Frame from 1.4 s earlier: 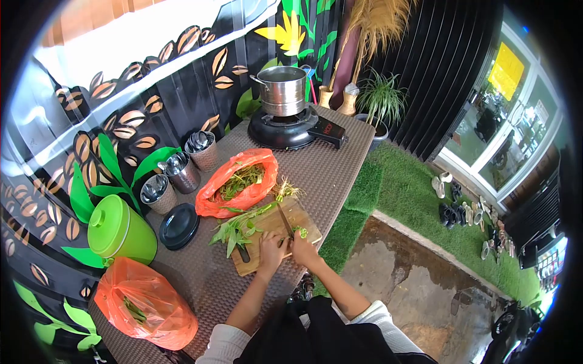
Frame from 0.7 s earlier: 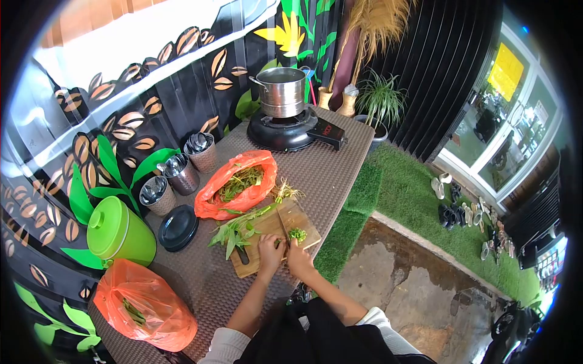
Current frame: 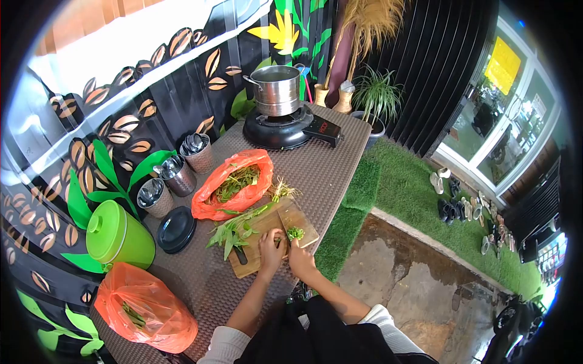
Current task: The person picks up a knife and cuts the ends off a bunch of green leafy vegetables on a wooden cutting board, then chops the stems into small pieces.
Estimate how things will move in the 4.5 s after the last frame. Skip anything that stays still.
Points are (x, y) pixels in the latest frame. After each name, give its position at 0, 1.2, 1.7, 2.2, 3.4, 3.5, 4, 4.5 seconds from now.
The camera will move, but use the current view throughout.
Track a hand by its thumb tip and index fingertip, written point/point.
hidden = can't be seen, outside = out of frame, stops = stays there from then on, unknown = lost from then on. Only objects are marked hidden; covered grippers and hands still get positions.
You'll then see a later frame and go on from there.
left hand: (283, 237)/(281, 230) (281, 238)/(278, 235) (280, 240)/(279, 238) (278, 241)/(277, 238) (275, 242)/(274, 240) (275, 242)/(274, 240) (276, 243)/(275, 241) (285, 235)/(283, 230)

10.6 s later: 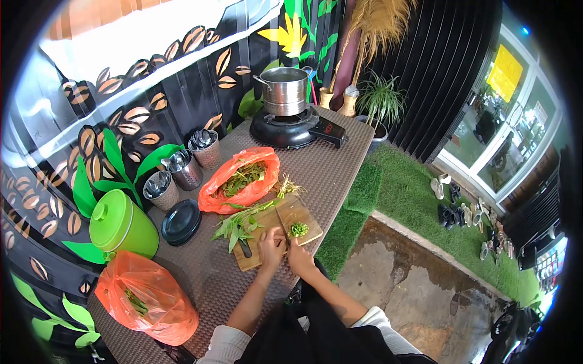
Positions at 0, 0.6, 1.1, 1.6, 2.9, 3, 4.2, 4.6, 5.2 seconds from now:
thin green vegetable stem: hidden hidden hidden hidden (254, 224) (258, 222) (277, 235) (285, 239) (286, 237)
left hand: (285, 238)/(281, 230) (282, 238)/(276, 231) (282, 240)/(279, 235) (279, 239)/(277, 235) (252, 226)/(250, 224) (257, 223)/(255, 222) (277, 236)/(273, 226) (284, 242)/(285, 238) (287, 237)/(287, 235)

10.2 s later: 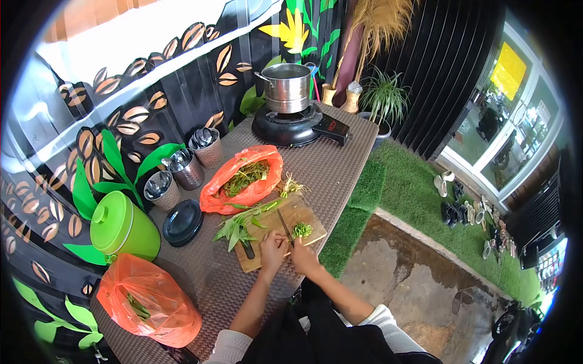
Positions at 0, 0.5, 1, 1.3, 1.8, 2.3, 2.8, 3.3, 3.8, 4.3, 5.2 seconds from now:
thin green vegetable stem: hidden hidden hidden hidden hidden hidden (267, 207) (274, 213) (275, 222) (280, 219) (287, 233)
left hand: (284, 237)/(282, 233) (285, 239)/(280, 233) (288, 234)/(285, 230) (288, 235)/(284, 230) (287, 235)/(284, 232) (286, 235)/(283, 231) (261, 214)/(259, 206) (272, 217)/(268, 216) (276, 223)/(273, 222) (279, 225)/(276, 221) (284, 234)/(283, 231)

